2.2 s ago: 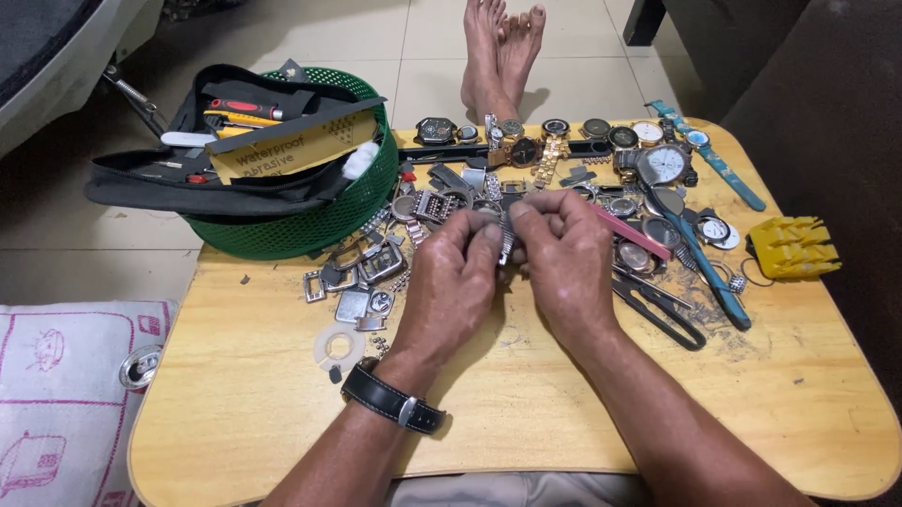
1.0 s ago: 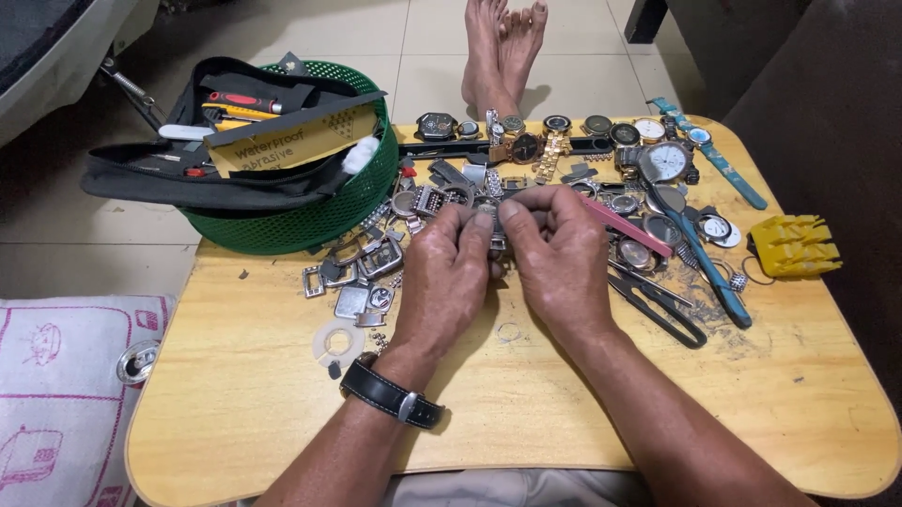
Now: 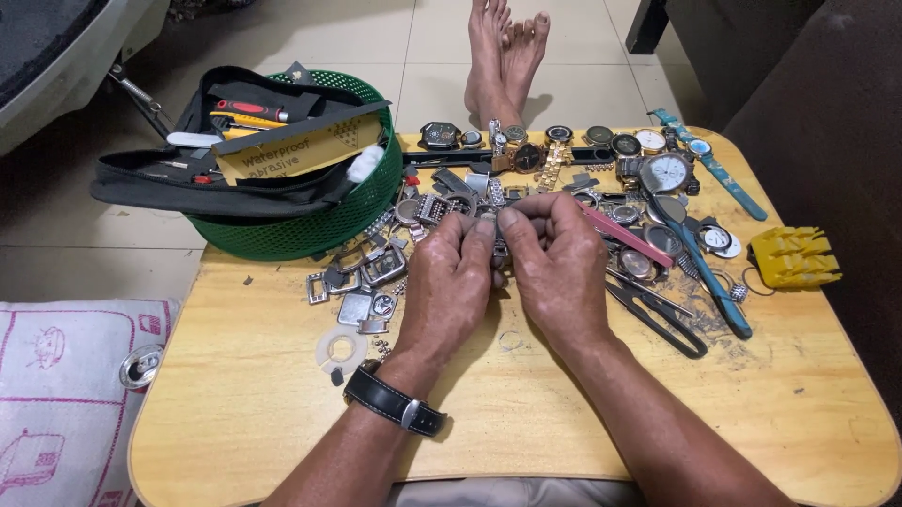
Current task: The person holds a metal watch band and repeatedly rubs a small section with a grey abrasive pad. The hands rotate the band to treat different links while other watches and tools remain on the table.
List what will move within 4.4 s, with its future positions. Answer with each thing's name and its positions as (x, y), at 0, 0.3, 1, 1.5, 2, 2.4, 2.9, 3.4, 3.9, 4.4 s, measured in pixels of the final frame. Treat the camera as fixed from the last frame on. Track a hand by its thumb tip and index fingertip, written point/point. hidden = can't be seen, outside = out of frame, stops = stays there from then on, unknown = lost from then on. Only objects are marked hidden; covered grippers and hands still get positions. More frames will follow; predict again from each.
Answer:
silver metal watch band: (499, 242) (514, 248) (512, 252) (498, 232) (517, 237) (492, 222) (498, 233) (499, 254) stops
left hand: (482, 227)/(501, 245) (492, 239)/(513, 251) (497, 244)/(514, 249) (507, 258)/(519, 249) (510, 253)/(520, 250) (495, 232)/(507, 226) (485, 233)/(498, 211) (480, 237)/(486, 203) (485, 235)/(489, 203) (487, 240)/(495, 205)
right hand: (511, 210)/(515, 210) (520, 205)/(522, 203) (505, 219)/(520, 201) (502, 221)/(512, 197) (527, 203)/(534, 190) (506, 220)/(512, 206) (501, 230)/(510, 218) (499, 232)/(513, 222) (504, 223)/(507, 211) (502, 224)/(504, 222)

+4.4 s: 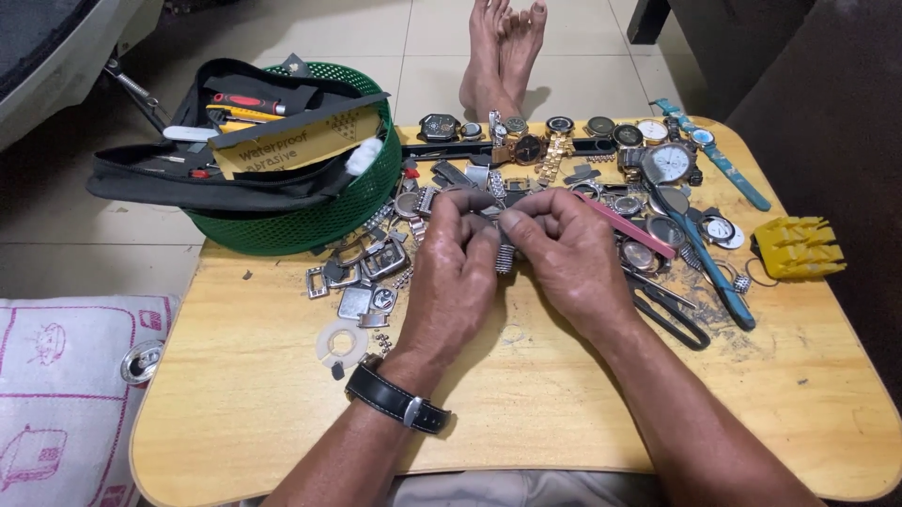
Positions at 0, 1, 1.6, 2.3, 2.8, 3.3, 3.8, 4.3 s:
silver metal watch band: (505, 249) (488, 227) (504, 234) (508, 243) (500, 230) (505, 244) stops
left hand: (486, 233)/(494, 197) (470, 222)/(467, 200) (492, 242)/(494, 199) (494, 247)/(484, 191) (496, 229)/(479, 193) (494, 238)/(491, 198) stops
right hand: (501, 217)/(503, 215) (489, 244)/(498, 230) (502, 217)/(513, 210) (509, 216)/(517, 217) (508, 224)/(512, 218) (507, 212)/(520, 211) (511, 214)/(519, 215) (508, 220)/(516, 222)

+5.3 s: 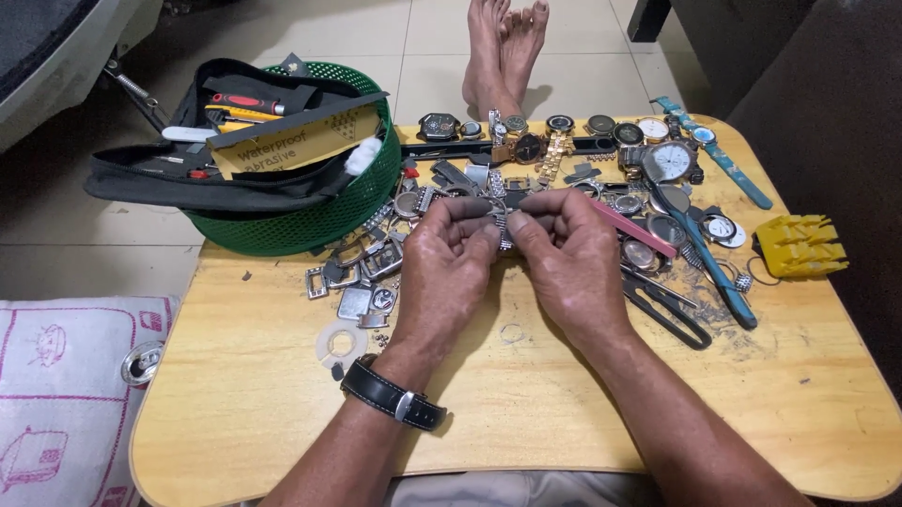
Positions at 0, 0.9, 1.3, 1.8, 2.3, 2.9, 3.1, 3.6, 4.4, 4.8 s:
silver metal watch band: (503, 234) (505, 245) (505, 246) (493, 245) (509, 251) (519, 254) (525, 240) (506, 234) (508, 238) (509, 244)
left hand: (491, 234)/(487, 207) (489, 233)/(491, 206) (488, 231)/(491, 198) (483, 232)/(473, 199) (487, 236)/(488, 200) (506, 240)/(511, 210) (540, 259)/(523, 227) (503, 222)/(501, 219) (492, 226)/(485, 199) (490, 231)/(502, 200)
right hand: (516, 217)/(523, 205) (507, 211)/(515, 209) (509, 215)/(515, 214) (503, 231)/(513, 223) (511, 220)/(519, 220) (516, 211)/(524, 204) (540, 195)/(547, 191) (514, 223)/(518, 217) (507, 219)/(513, 203) (502, 217)/(512, 208)

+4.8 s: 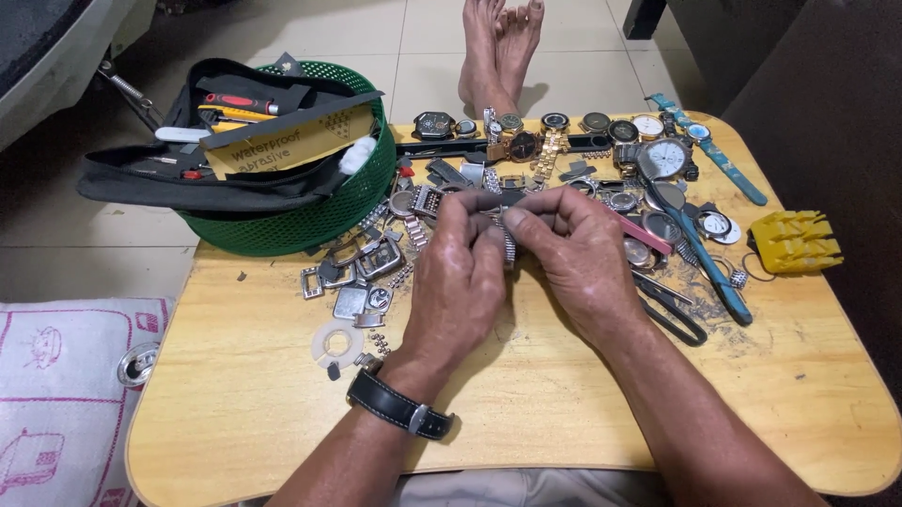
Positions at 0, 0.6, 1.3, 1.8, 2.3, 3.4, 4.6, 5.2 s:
left hand: (489, 229)/(501, 198) (473, 223)/(481, 196) (480, 221)/(487, 196) (487, 225)/(485, 194) (487, 236)/(498, 196) (495, 246)/(505, 194) (485, 235)/(489, 182) (493, 237)/(500, 188)
right hand: (501, 215)/(511, 206) (506, 227)/(508, 222) (504, 225)/(506, 225) (510, 213)/(509, 214) (511, 221)/(513, 220) (511, 216)/(510, 214) (511, 213)/(512, 216) (522, 206)/(521, 210)

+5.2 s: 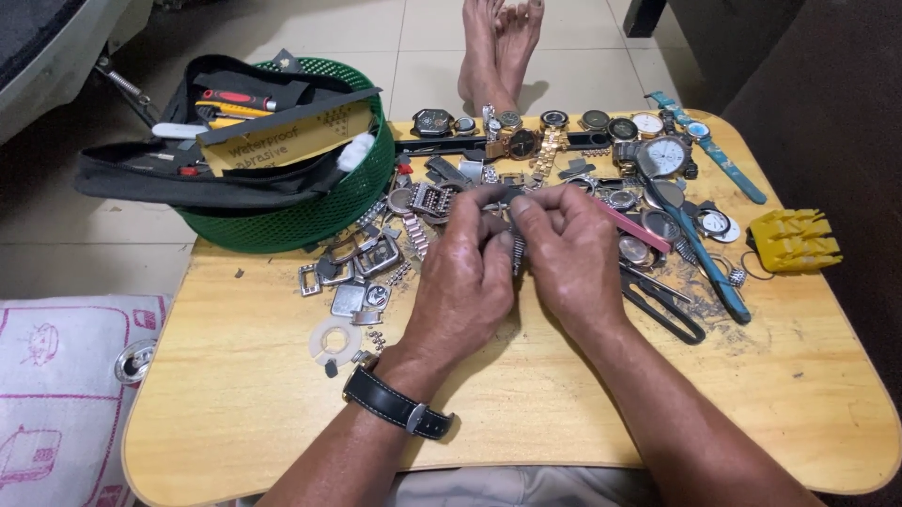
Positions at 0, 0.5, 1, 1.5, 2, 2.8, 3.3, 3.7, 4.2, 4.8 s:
silver metal watch band: (516, 245) (503, 243) (502, 239) (505, 240) (516, 251) (512, 248) (511, 246) (513, 245) (492, 226) (503, 239)
left hand: (493, 235)/(501, 186) (481, 226)/(479, 186) (478, 228)/(473, 192) (484, 231)/(490, 191) (493, 245)/(504, 201) (491, 240)/(501, 194) (492, 237)/(503, 194) (496, 239)/(510, 213) (473, 229)/(484, 199) (484, 235)/(493, 206)
right hand: (523, 205)/(521, 209) (511, 212)/(511, 209) (514, 215)/(517, 205) (524, 216)/(524, 207) (525, 216)/(527, 208) (525, 215)/(528, 206) (523, 221)/(526, 209) (529, 214)/(529, 204) (508, 232)/(514, 215) (515, 215)/(520, 205)

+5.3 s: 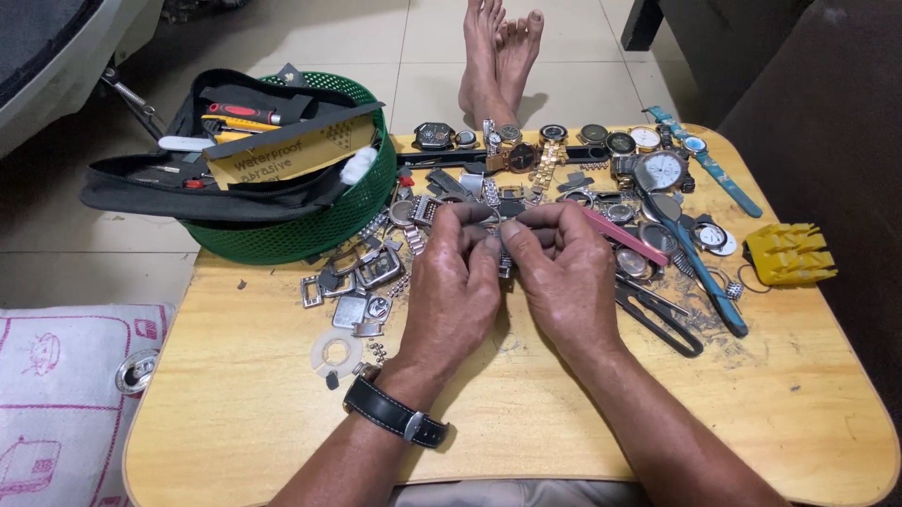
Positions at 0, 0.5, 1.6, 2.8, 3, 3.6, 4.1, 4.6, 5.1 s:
silver metal watch band: (503, 258) (509, 258) (508, 261) (495, 251) (492, 253) (493, 235) (497, 258) (503, 257) (516, 246)
left hand: (483, 243)/(491, 210) (490, 247)/(500, 208) (487, 251)/(492, 203) (474, 243)/(472, 202) (475, 241)/(473, 201) (482, 239)/(476, 204) (479, 243)/(484, 210) (484, 243)/(492, 209) (507, 257)/(507, 221)
right hand: (509, 225)/(520, 218) (514, 230)/(520, 223) (518, 230)/(521, 220) (506, 233)/(510, 221) (504, 239)/(507, 225) (503, 237)/(511, 222) (500, 238)/(505, 228) (504, 232)/(504, 225) (526, 217)/(533, 203)

